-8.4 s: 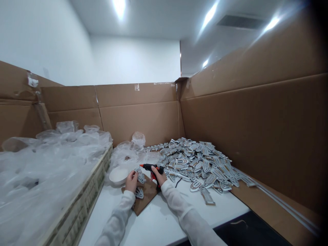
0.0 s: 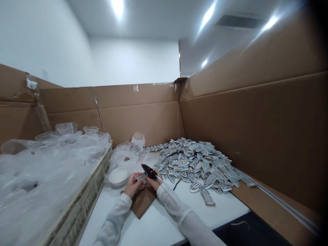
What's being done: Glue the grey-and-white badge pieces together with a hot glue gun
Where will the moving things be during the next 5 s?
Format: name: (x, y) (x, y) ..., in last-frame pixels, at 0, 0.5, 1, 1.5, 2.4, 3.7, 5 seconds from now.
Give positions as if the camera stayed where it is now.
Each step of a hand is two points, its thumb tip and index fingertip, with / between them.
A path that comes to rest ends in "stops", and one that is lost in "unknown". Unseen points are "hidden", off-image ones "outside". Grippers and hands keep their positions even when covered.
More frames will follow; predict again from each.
black hot glue gun: (150, 172) (152, 170) (149, 174) (150, 174) (150, 174) (164, 166) (149, 174)
grey-and-white badge piece: (142, 177) (139, 173) (135, 174) (135, 174) (135, 174) (133, 173) (137, 180)
left hand: (144, 179)/(141, 175) (140, 175)/(137, 169) (137, 175)/(135, 169) (138, 175)/(135, 169) (138, 175)/(135, 169) stops
right hand: (146, 176)/(147, 175) (148, 172)/(150, 173) (145, 174)/(146, 178) (145, 174)/(146, 178) (146, 173)/(147, 179) (159, 163)/(158, 170) (147, 171)/(150, 183)

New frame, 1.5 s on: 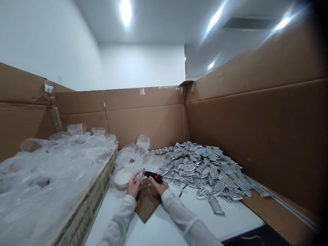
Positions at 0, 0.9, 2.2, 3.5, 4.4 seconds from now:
black hot glue gun: (155, 177) (155, 177) (169, 170) (154, 177) (158, 173)
grey-and-white badge piece: (140, 176) (140, 176) (139, 175) (142, 182) (142, 181)
right hand: (150, 177)/(151, 180) (151, 176)/(152, 181) (164, 166)/(163, 173) (153, 174)/(155, 187) (157, 170)/(158, 181)

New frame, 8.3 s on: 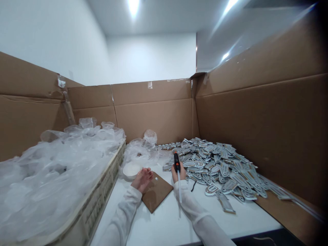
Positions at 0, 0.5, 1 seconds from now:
black hot glue gun: (177, 164) (160, 173) (159, 175)
right hand: (174, 166)/(175, 166) (159, 178)/(160, 176) (161, 181)/(160, 175)

